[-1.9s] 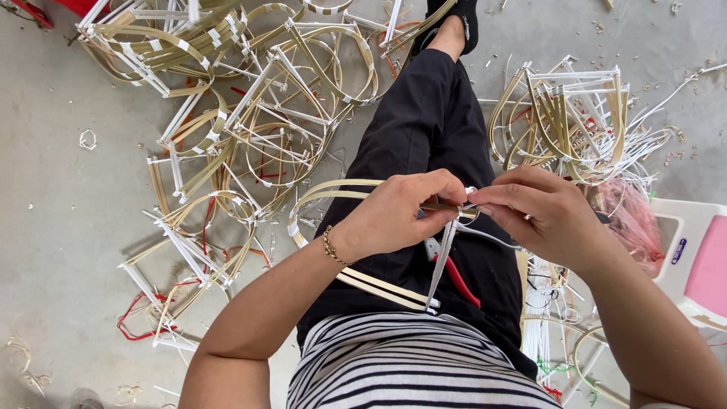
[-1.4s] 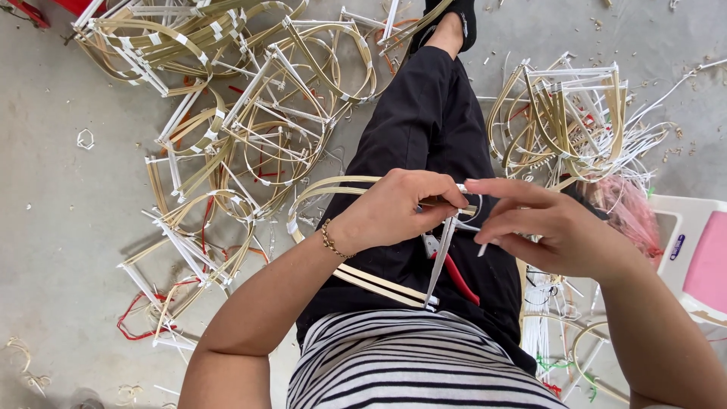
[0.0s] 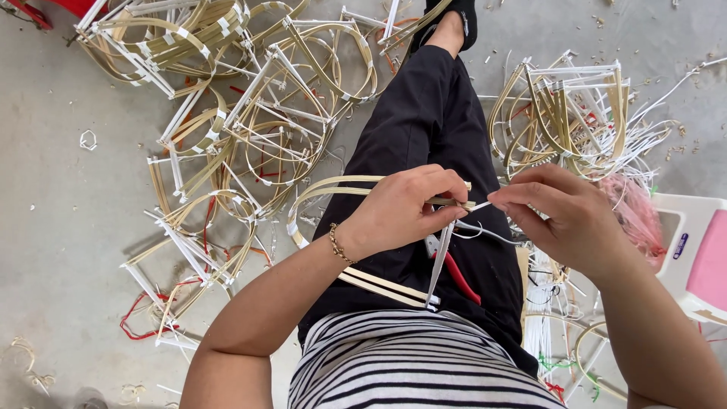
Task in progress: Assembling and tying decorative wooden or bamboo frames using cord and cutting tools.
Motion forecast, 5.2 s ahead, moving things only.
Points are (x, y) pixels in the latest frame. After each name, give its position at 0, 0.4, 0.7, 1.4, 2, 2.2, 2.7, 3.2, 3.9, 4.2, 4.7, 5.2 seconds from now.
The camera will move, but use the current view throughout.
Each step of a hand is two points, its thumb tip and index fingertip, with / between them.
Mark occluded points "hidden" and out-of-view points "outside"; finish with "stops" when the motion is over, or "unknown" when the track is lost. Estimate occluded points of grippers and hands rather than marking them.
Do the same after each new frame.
white binding strip: (479, 208) (482, 215) (480, 224) (500, 207) (483, 199) (504, 202) (476, 198) (497, 233) (472, 222) (465, 227) (463, 231) (492, 218)
left hand: (463, 215)/(460, 199) (466, 213)/(459, 189) (463, 215)/(457, 196) (456, 205)/(463, 198) (463, 216)/(456, 202) (461, 208)/(455, 203) (472, 215)/(466, 214) (475, 221)/(468, 215) (467, 217)/(471, 203) (461, 215)/(474, 205) (458, 221)/(474, 213) (463, 216)/(478, 204)
right hand: (504, 208)/(497, 196) (495, 208)/(488, 197) (488, 213)/(476, 201) (455, 250)/(467, 249) (481, 212)/(493, 211) (523, 205)/(531, 203) (476, 194)/(473, 217) (490, 211)/(482, 221) (477, 214)/(481, 207) (483, 238)/(490, 209) (476, 233)/(483, 217) (477, 249)/(479, 241)

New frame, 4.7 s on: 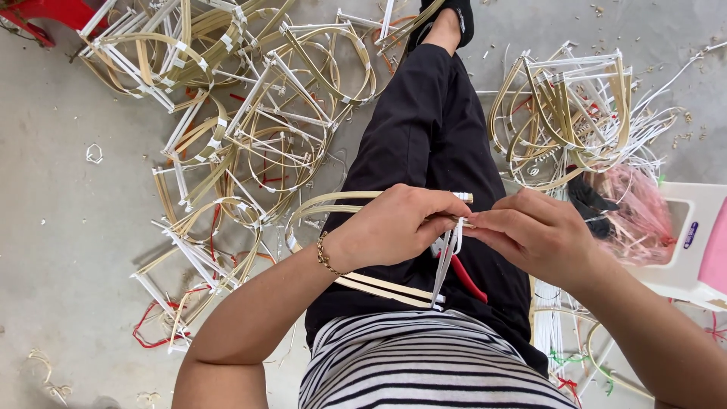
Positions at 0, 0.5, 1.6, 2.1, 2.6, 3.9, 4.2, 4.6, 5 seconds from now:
white binding strip: (459, 233) (486, 219) (478, 214) (486, 230) (465, 212) (464, 225) (460, 166) (469, 174) (462, 182)
left hand: (452, 224)/(469, 215) (457, 218)/(472, 205) (459, 223)/(453, 208) (461, 228)/(453, 224) (463, 231)/(466, 215) (451, 228)/(458, 222) (458, 230)/(465, 228) (466, 231)/(466, 244) (465, 238)/(465, 245)
right hand: (472, 235)/(478, 218) (473, 251)/(474, 244) (470, 244)/(463, 233) (475, 209)/(466, 217) (479, 216)/(480, 205) (480, 219)/(472, 208) (480, 242)/(468, 218) (481, 249)/(481, 239) (480, 246)/(483, 245)

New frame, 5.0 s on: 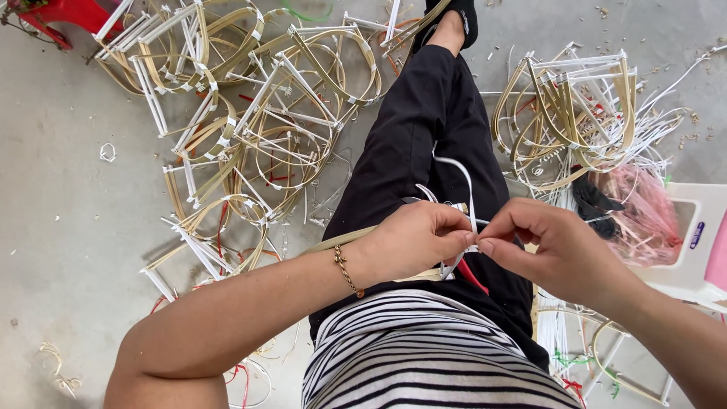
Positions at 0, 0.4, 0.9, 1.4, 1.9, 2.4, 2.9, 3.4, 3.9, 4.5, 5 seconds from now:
curved bamboo frame with white crossbars: (386, 249) (388, 247) (384, 245) (379, 239) (376, 232) (374, 232) (388, 239) stops
white binding strip: (468, 185) (462, 186) (462, 181) (465, 250) (502, 286) (503, 103) (494, 119) (463, 153) (466, 167) (482, 159) (480, 167)
left hand: (471, 240)/(471, 248) (467, 235)/(468, 243) (456, 236)/(460, 239) (457, 205)/(456, 210) (456, 197)/(452, 193) (443, 167)/(433, 168) (446, 185)/(440, 181) (436, 191)/(435, 182) (444, 189)/(440, 188) (448, 187)/(442, 188) (450, 187)/(444, 188)
right hand: (487, 249)/(490, 248) (475, 238)/(486, 232) (468, 230)/(468, 225) (471, 236)/(470, 226) (477, 218)/(476, 213) (634, 131)/(643, 115) (482, 154)/(482, 151) (443, 198)/(437, 193) (447, 204)/(447, 174) (448, 204)/(464, 170) (441, 209)/(457, 167)

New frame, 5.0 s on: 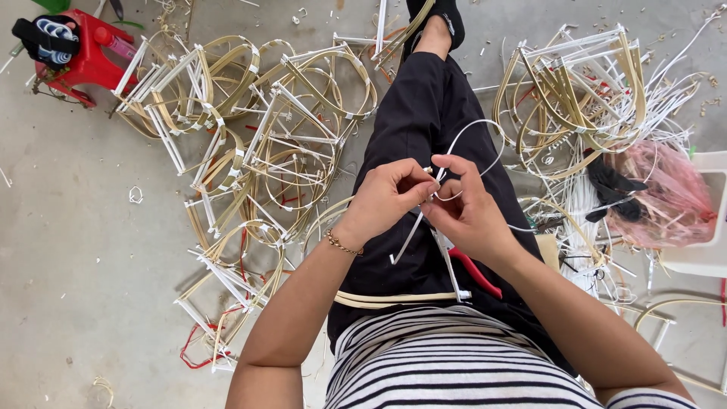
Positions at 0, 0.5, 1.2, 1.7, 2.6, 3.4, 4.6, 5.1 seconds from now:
curved bamboo frame with white crossbars: (383, 247) (382, 241) (380, 238) (376, 241) (387, 243) (439, 234) (401, 246) (431, 268)
white binding strip: (461, 161) (455, 170) (452, 234) (449, 210) (389, 287) (441, 273) (431, 255) (410, 273)
green-handled scissors: hidden hidden hidden hidden hidden (542, 242) (571, 275) hidden
left hand: (433, 185)/(429, 187) (441, 198)/(434, 193) (445, 202)/(444, 194) (432, 190)/(437, 178) (427, 186)/(434, 180) (443, 178)/(462, 157) (446, 155)/(458, 139) (413, 152)/(433, 142)
right hand: (429, 208)/(439, 164) (448, 176)/(440, 191) (459, 215)/(464, 209) (448, 229)/(463, 212) outside/(394, 394) (569, 260)/(571, 259) (571, 277)/(587, 259) unknown

